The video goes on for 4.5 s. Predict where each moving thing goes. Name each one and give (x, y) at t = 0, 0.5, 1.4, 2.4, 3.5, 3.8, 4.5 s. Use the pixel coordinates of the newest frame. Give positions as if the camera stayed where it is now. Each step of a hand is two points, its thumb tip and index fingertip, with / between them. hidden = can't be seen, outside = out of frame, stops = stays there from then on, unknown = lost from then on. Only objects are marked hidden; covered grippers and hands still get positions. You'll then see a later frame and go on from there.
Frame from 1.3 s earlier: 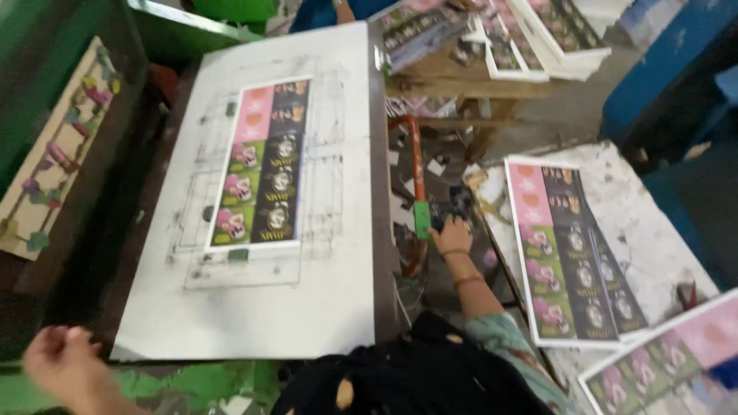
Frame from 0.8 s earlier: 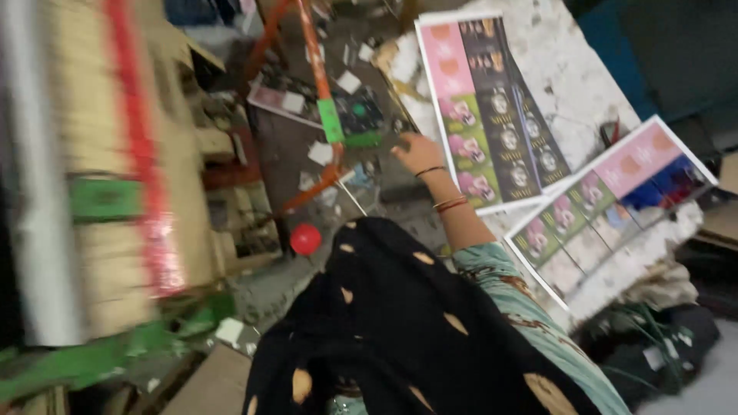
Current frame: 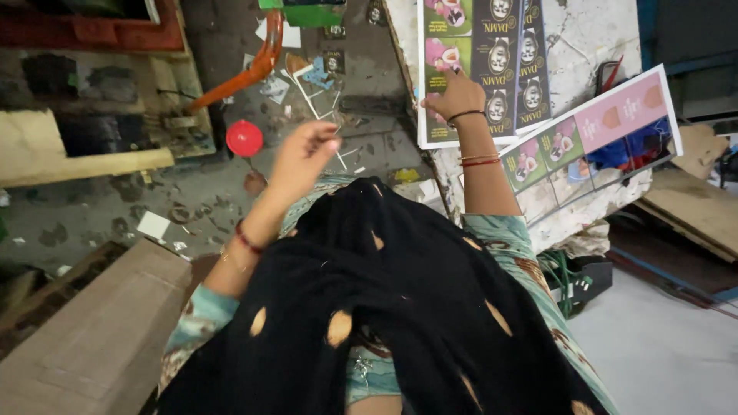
printed label sheet with pink, green and black panels: (468, 40) (462, 42) (429, 40) (432, 48) outside outside outside
left hand: (335, 145)/(334, 129) (408, 154)/(399, 133) (417, 154)/(414, 129) (378, 143)/(385, 131) outside outside outside
right hand: (422, 103)/(445, 66) (492, 90)/(512, 80) (403, 111)/(422, 104) (457, 164)/(466, 155) (137, 58)/(131, 36) (140, 63)/(135, 42) (275, 35)/outside

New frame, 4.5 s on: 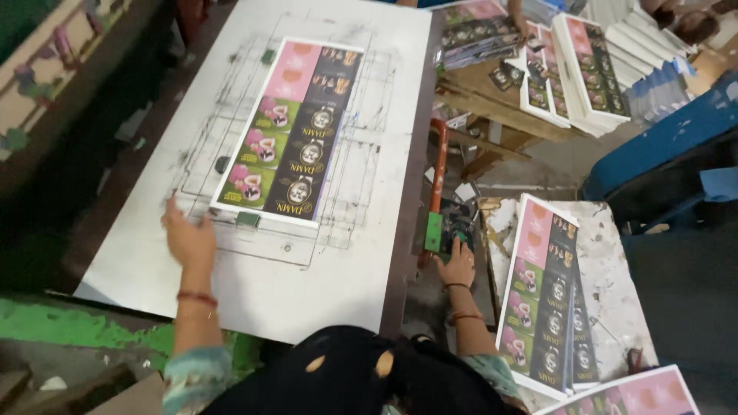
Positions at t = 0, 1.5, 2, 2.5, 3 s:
left hand: (207, 216)/(169, 199) (511, 336)/(512, 324) (512, 352)/(512, 336) (509, 365)/(508, 353) (525, 360)/(525, 351)
right hand: (435, 253)/(459, 235) (521, 330)/(543, 309) (532, 328)/(544, 313) stops

